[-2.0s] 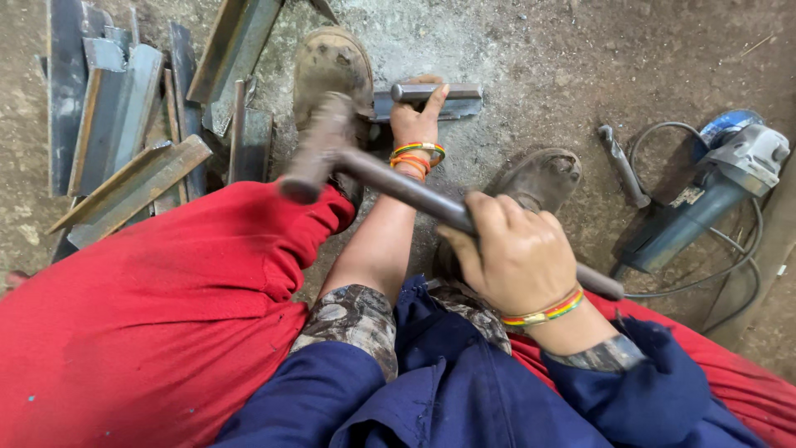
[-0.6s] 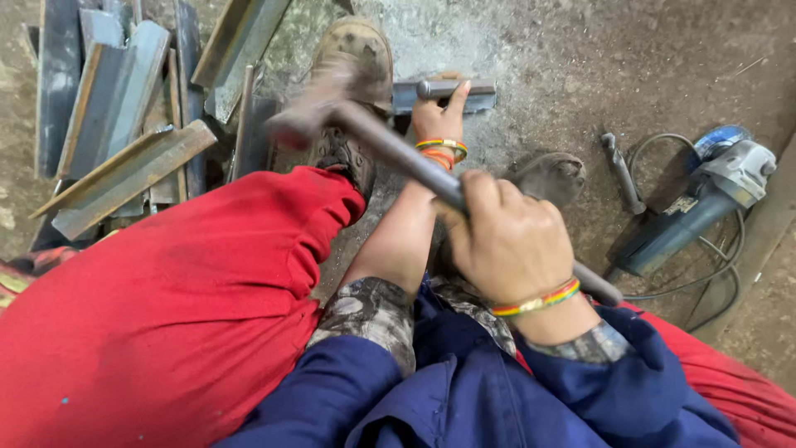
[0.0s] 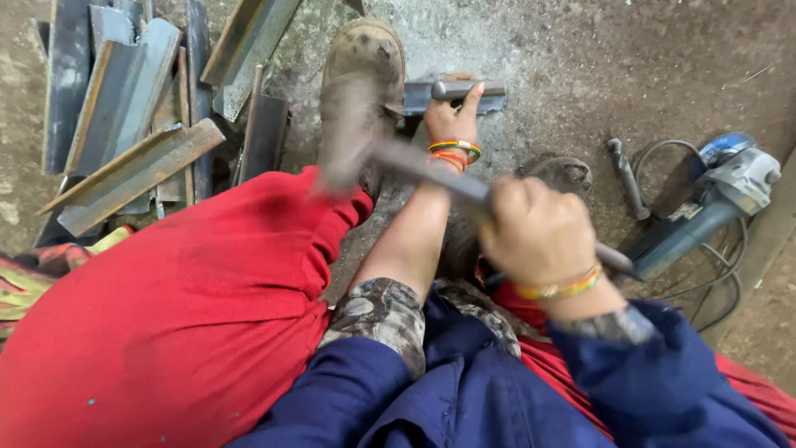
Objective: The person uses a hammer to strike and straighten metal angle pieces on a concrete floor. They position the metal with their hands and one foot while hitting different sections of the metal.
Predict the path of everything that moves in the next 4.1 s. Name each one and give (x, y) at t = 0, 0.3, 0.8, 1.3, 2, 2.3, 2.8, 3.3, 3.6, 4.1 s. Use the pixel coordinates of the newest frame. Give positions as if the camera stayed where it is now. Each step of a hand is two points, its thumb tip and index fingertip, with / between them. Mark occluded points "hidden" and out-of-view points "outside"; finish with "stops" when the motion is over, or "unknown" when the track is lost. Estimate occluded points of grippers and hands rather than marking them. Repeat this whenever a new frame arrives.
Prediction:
ball-peen hammer: (423, 171) (503, 141) (447, 157) (448, 192) (431, 179) (420, 174) (437, 148) (416, 163) (484, 124) (441, 183)
steel chisel: (468, 90) (471, 91) (478, 94) (463, 86) (465, 92) (470, 82) (465, 77) (470, 76) (481, 80) (472, 83)
left hand: (478, 92)/(466, 83) (477, 88)/(465, 85) (492, 94)/(476, 86) (477, 81)/(466, 74) (476, 84)/(465, 75) (479, 82)/(470, 72) (477, 74)/(465, 66) (482, 74)/(468, 63) (496, 83)/(475, 80) (480, 82)/(469, 71)
right hand: (476, 199)/(501, 191) (521, 197)/(554, 196) (472, 197)/(503, 198) (476, 241)/(502, 226) (466, 231)/(494, 224) (457, 230)/(488, 219) (470, 209)/(502, 202) (451, 218)/(489, 216) (496, 160)/(532, 172) (469, 230)/(502, 230)

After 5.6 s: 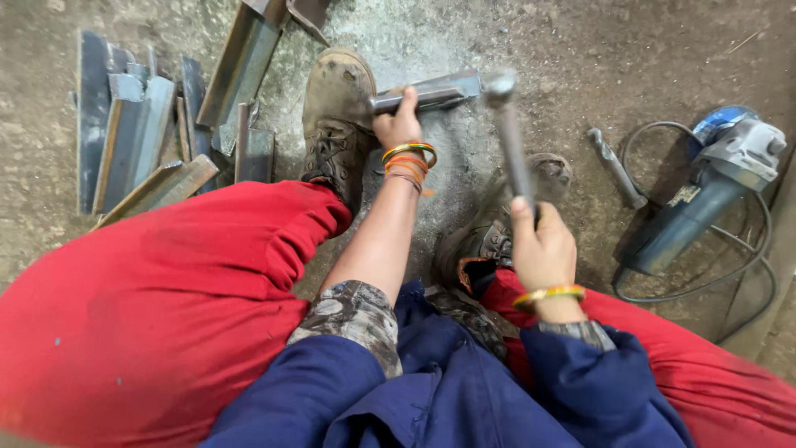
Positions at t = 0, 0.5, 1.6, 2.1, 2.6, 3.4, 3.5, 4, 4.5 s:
ball-peen hammer: (514, 156) (562, 161) (547, 129) (538, 137) (535, 153) (530, 164) (532, 164) (529, 168) (537, 165)
steel chisel: (417, 100) (411, 173) (387, 170) (390, 190) (378, 147) (403, 153) (404, 150) (435, 112) (461, 100)
short blue-grey steel angle piece: (420, 95) (418, 99) (371, 119) (371, 134) (379, 137) stops
left hand: (409, 87)/(405, 88) (405, 114)/(406, 138) (359, 130)/(371, 146) (362, 142)/(369, 165) (359, 101)/(369, 134) (421, 154)/(403, 148) (422, 156)/(406, 146) (454, 117)/(441, 100) (475, 109)/(462, 85)
right hand: (519, 203)/(526, 216) (537, 190)/(553, 197) (523, 167)/(543, 169) (519, 171)/(540, 171) (520, 156)/(521, 169) (508, 167)/(509, 177) (508, 168)/(508, 177) (504, 171)/(504, 181) (515, 169)/(514, 179)

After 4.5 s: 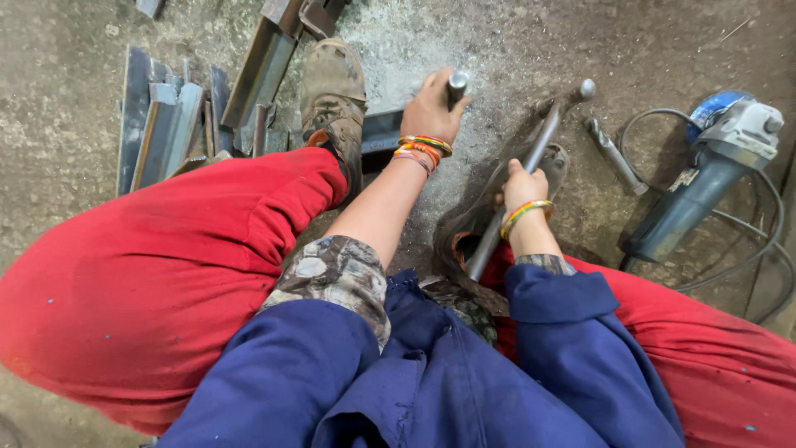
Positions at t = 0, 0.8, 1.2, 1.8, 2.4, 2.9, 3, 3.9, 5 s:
ball-peen hammer: (536, 152) (593, 112) (636, 109) (609, 99) (610, 110) (508, 117) (565, 106) (494, 136) (493, 131)
steel chisel: (454, 91) (451, 82) (461, 80) (461, 78) (453, 79) (462, 74) (458, 74) (438, 100) (434, 94)
left hand: (468, 99)/(453, 76) (463, 94)/(444, 68) (472, 94)/(458, 68) (473, 94)/(457, 66) (466, 95)/(451, 71) (468, 93)/(455, 61) (468, 92)/(452, 62) (451, 110)/(434, 82) (449, 103)/(430, 76)
right hand: (515, 158)/(515, 168) (560, 162)/(557, 165) (579, 175)/(572, 176) (552, 170)/(554, 167) (590, 147)/(570, 166) (499, 163)/(505, 182) (546, 171)/(534, 182) (494, 168)/(497, 185) (497, 179)/(501, 201)

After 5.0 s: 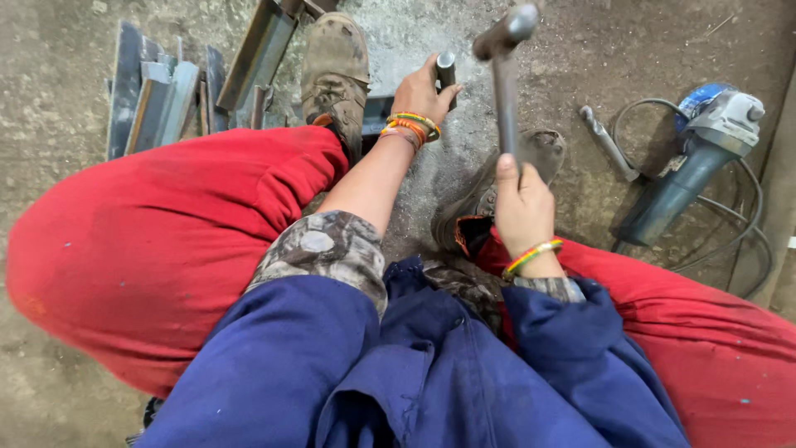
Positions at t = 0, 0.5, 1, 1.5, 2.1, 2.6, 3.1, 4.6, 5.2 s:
ball-peen hammer: (506, 112) (605, 94) (605, 93) (552, 91) (490, 113) (483, 122) (579, 87) (649, 116) (660, 140)
steel chisel: (445, 76) (469, 61) (463, 65) (443, 72) (454, 76) (448, 84) stops
left hand: (460, 86)/(443, 57) (477, 78)/(467, 43) (472, 85)/(461, 55) (456, 81)/(441, 58) (464, 87)/(459, 55) (458, 97)/(454, 70) (456, 91)/(447, 58) (457, 100)/(454, 69) (454, 102)/(449, 73)
right hand: (507, 161)/(507, 186) (567, 171)/(546, 179) (569, 158)/(553, 160) (546, 143)/(531, 170) (493, 158)/(501, 178) (488, 163)/(493, 181) (570, 142)/(543, 171) (613, 184)/(568, 185) (583, 183)/(546, 182)

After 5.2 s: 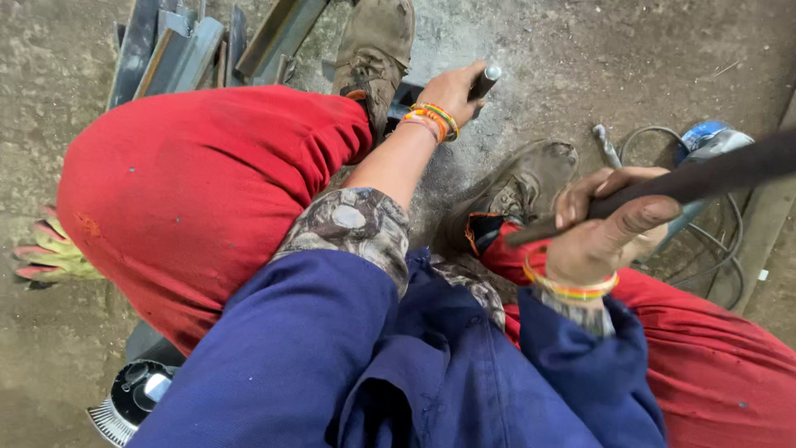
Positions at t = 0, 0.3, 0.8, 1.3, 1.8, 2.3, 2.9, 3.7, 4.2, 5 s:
ball-peen hammer: (703, 180) (520, 141) (707, 164) (639, 108) (579, 132) (709, 167) (709, 179) (533, 116) (618, 165) (553, 174)
steel chisel: (484, 83) (474, 77) (495, 85) (499, 86) (483, 87) (486, 89) (488, 92) (484, 89) (467, 81) (408, 157)
left hand: (481, 103)/(484, 72) (478, 95)/(473, 58) (496, 104)/(500, 68) (497, 104)/(501, 73) (487, 103)/(486, 71) (489, 107)/(487, 80) (485, 111)/(488, 82) (485, 108)/(488, 78) (474, 83)/(451, 51) (408, 103)/(409, 121)
right hand: (621, 207)/(578, 199) (519, 184)/(509, 208) (690, 211)/(633, 199) (615, 172)/(588, 190) (563, 185)/(542, 205) (679, 211)/(629, 198) (675, 209)/(628, 196) (522, 175)/(518, 192) (608, 188)/(576, 201) (540, 174)/(526, 192)

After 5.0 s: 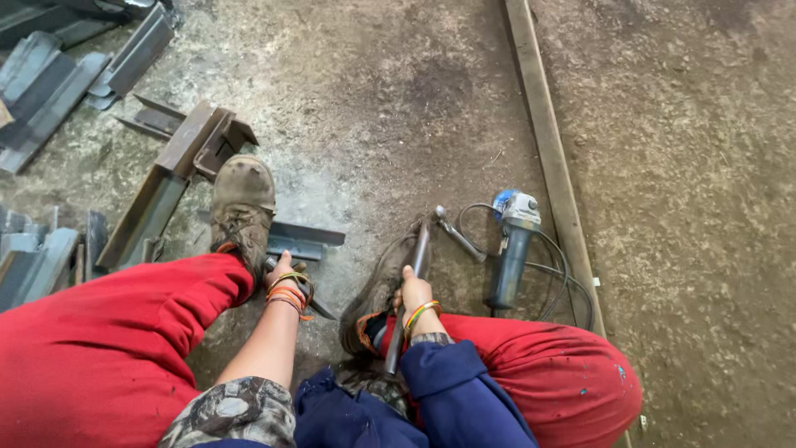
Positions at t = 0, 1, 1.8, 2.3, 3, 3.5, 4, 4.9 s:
ball-peen hammer: (417, 264) (423, 263) (426, 255) (424, 255) (424, 254) (425, 238) (423, 243) (382, 272)
steel chisel: (301, 291) (313, 278) (321, 274) (300, 215) (324, 229) (347, 243) (348, 226) (357, 242)
left hand: (287, 248)/(292, 262) (298, 243)/(304, 254) (310, 233)/(318, 243) (290, 186)/(298, 205) (343, 220)/(336, 220) (357, 233)/(349, 232) (357, 226)/(347, 218) (359, 247)/(351, 230)
right hand: (408, 267)/(403, 284) (410, 271)/(409, 286) (414, 260)/(410, 275) (412, 261)/(412, 275) (412, 263)/(412, 277) (412, 259)/(414, 274) (403, 277)/(412, 278) (380, 295)/(400, 288)

